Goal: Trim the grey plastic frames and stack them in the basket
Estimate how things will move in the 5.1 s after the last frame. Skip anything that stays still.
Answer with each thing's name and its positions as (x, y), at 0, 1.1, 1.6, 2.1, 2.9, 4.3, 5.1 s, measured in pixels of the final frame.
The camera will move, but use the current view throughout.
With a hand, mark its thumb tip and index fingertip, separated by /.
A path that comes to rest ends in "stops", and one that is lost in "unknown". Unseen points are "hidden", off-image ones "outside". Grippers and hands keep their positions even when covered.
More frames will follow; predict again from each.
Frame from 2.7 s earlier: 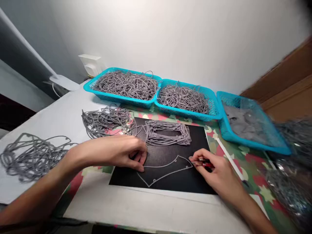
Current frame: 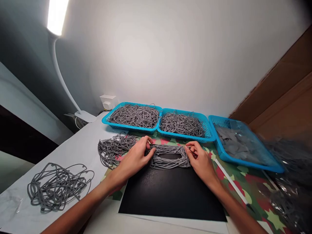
small red snips: (194, 153) (192, 165) (191, 171) (188, 186) (196, 175) (207, 181) (197, 177)
grey plastic frame: hidden (125, 145) (131, 150) (154, 205) (169, 185) (176, 186) (169, 186)
left hand: (155, 148)/(153, 146) (129, 128)/(126, 134) (135, 134)/(131, 138) (119, 115)/(121, 127) (174, 174)/(172, 177) (165, 179)/(155, 183) (157, 178)/(156, 179)
right hand: (185, 146)/(186, 148) (186, 160)/(184, 164) (129, 137)/(137, 141) (156, 178)/(162, 182) (176, 185)/(174, 187) (195, 180)/(191, 177) (184, 179)/(186, 184)

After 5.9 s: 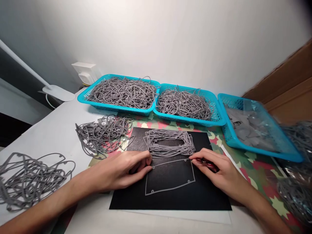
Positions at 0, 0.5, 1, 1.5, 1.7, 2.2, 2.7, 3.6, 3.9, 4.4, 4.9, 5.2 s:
small red snips: (207, 164) (206, 164) (203, 165) (196, 165) (198, 158) (186, 132) (200, 148) hidden hidden (201, 165) (211, 181) (206, 183)
grey plastic frame: (170, 176) (170, 176) (170, 177) (169, 174) (170, 163) (165, 141) hidden hidden hidden hidden hidden hidden
grey plastic frame: hidden hidden hidden hidden hidden hidden (125, 144) (162, 188) (198, 221) (172, 191) (173, 188) (170, 190)
left hand: (147, 168)/(144, 172) (144, 162)/(143, 166) (150, 171)/(146, 172) (148, 159)/(145, 164) (145, 147)/(146, 150) (146, 127)/(144, 128) (128, 146)/(123, 151) (165, 187)/(151, 187) (186, 210)/(164, 203) (148, 176)/(140, 179) (155, 168)/(158, 171) (156, 170)/(160, 173)
right hand: (194, 161)/(189, 162) (192, 163)/(191, 167) (192, 164)/(190, 165) (201, 164)/(191, 169) (200, 156)/(193, 161) (190, 132)/(185, 134) (199, 148)/(194, 146) (177, 200)/(176, 198) (213, 201)/(205, 206) (186, 162)/(185, 167) (198, 190)/(204, 194) (193, 198)/(200, 195)

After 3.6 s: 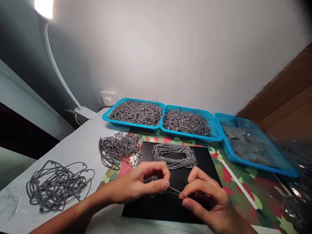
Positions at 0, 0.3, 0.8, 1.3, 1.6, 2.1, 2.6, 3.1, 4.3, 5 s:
small red snips: hidden hidden (203, 175) (214, 193) (210, 195) (211, 187) (204, 156) (200, 157) (206, 169) (205, 179)
grey plastic frame: (171, 190) (199, 209) (179, 199) (179, 199) (177, 200) (178, 189) (176, 160) hidden hidden hidden
grey plastic frame: hidden hidden hidden hidden hidden hidden hidden hidden (123, 127) (165, 177)
grey plastic frame: hidden hidden hidden hidden hidden hidden hidden hidden (120, 130) (161, 181)
left hand: (174, 184)/(162, 188) (189, 195)/(173, 200) (157, 183)/(150, 188) (163, 178)/(166, 181) (164, 179)/(167, 184) (162, 175)/(160, 178) (158, 151)/(155, 153) (151, 141)/(145, 147) (114, 112)/(111, 116) (159, 168)/(155, 176)
right hand: (183, 202)/(183, 200) (209, 195)/(205, 202) (190, 173)/(189, 177) (203, 202)/(209, 206) (198, 210)/(205, 207) (204, 193)/(204, 194) (192, 153)/(192, 157) (193, 153)/(190, 155) (199, 165)/(195, 164) (202, 182)/(190, 178)

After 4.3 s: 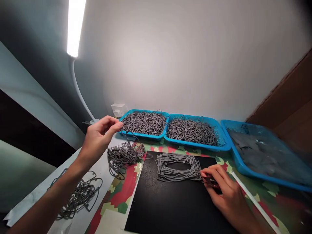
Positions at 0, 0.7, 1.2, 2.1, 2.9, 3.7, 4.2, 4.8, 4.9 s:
small red snips: (213, 183) (211, 194) (209, 205) (243, 202) (236, 218) (224, 213) (215, 195) (213, 196) (213, 197)
grey plastic frame: (128, 138) (164, 188) (179, 209) (206, 223) (207, 226) (183, 207) stops
grey plastic frame: (125, 140) (159, 193) (169, 199) (139, 228) (132, 181) stops
left hand: (120, 124)/(118, 128) (158, 179)/(153, 187) (167, 183)/(159, 189) (149, 193)/(137, 208) (178, 207)/(176, 202) (173, 199)/(169, 199) (164, 184)/(158, 195) (167, 192)/(159, 198) (166, 193)/(160, 197)
right hand: (205, 177)/(200, 176) (207, 196)/(194, 192) (192, 203)/(195, 211) (222, 206)/(227, 217) (223, 221)/outside (217, 216)/(210, 224) (203, 194)/(203, 196) (208, 195)/(207, 201) (209, 195)/(207, 200)

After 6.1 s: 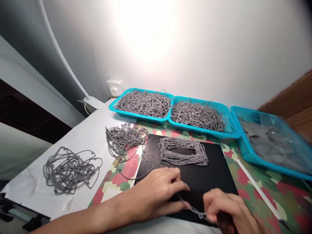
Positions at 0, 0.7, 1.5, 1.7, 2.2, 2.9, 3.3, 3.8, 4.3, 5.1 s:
small red snips: hidden hidden hidden hidden (241, 196) (228, 181) (222, 181) (212, 146) (173, 195) (201, 190)
grey plastic frame: (196, 211) (198, 191) (200, 190) (201, 189) (197, 186) (191, 191) (191, 192) (184, 151) hidden hidden
grey plastic frame: (134, 165) (134, 165) (134, 165) (134, 165) (134, 165) (134, 165) (134, 165) (134, 165) (131, 170) (163, 224)
left hand: (191, 214)/(189, 191) (185, 194)/(183, 190) (186, 192)/(187, 196) (186, 194)/(187, 198) (171, 192)/(180, 193) (168, 175)/(168, 174) (168, 172)/(167, 177) (163, 142)/(164, 145) (136, 150)/(143, 146) (152, 193)/(144, 203)
right hand: (213, 217)/(210, 217) (228, 181)/(228, 182) (229, 175)/(230, 176) (228, 174)/(229, 175) (228, 196)/(230, 202) (211, 184)/(216, 181) (213, 183)/(215, 187) (200, 143)/(200, 145) (173, 183)/(167, 184) (205, 220)/outside

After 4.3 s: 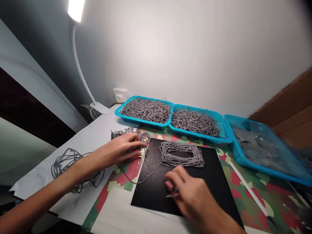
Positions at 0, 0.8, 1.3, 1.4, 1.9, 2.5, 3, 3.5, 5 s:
small red snips: (174, 192) (199, 188) (213, 186) (207, 185) (206, 186) (215, 176) (220, 175) (222, 173) (216, 175)
grey plastic frame: (136, 168) (167, 209) (181, 210) (180, 212) (181, 206) (192, 204) (194, 187) (194, 183) (194, 184)
left hand: (139, 152)/(145, 148) (157, 184)/(150, 193) (174, 182)/(164, 183) (176, 195)/(171, 186) (178, 181)/(179, 180) (191, 202)/(187, 194) (180, 183)/(177, 184) (177, 176)/(175, 177) (195, 188)/(198, 183)
right hand: (173, 182)/(168, 183) (202, 211)/(194, 221) (200, 184)/(201, 188) (195, 189)/(198, 187) (196, 190)/(197, 192) (198, 174)/(199, 178) (204, 169)/(204, 176) (205, 167)/(206, 175) (199, 172)/(202, 183)

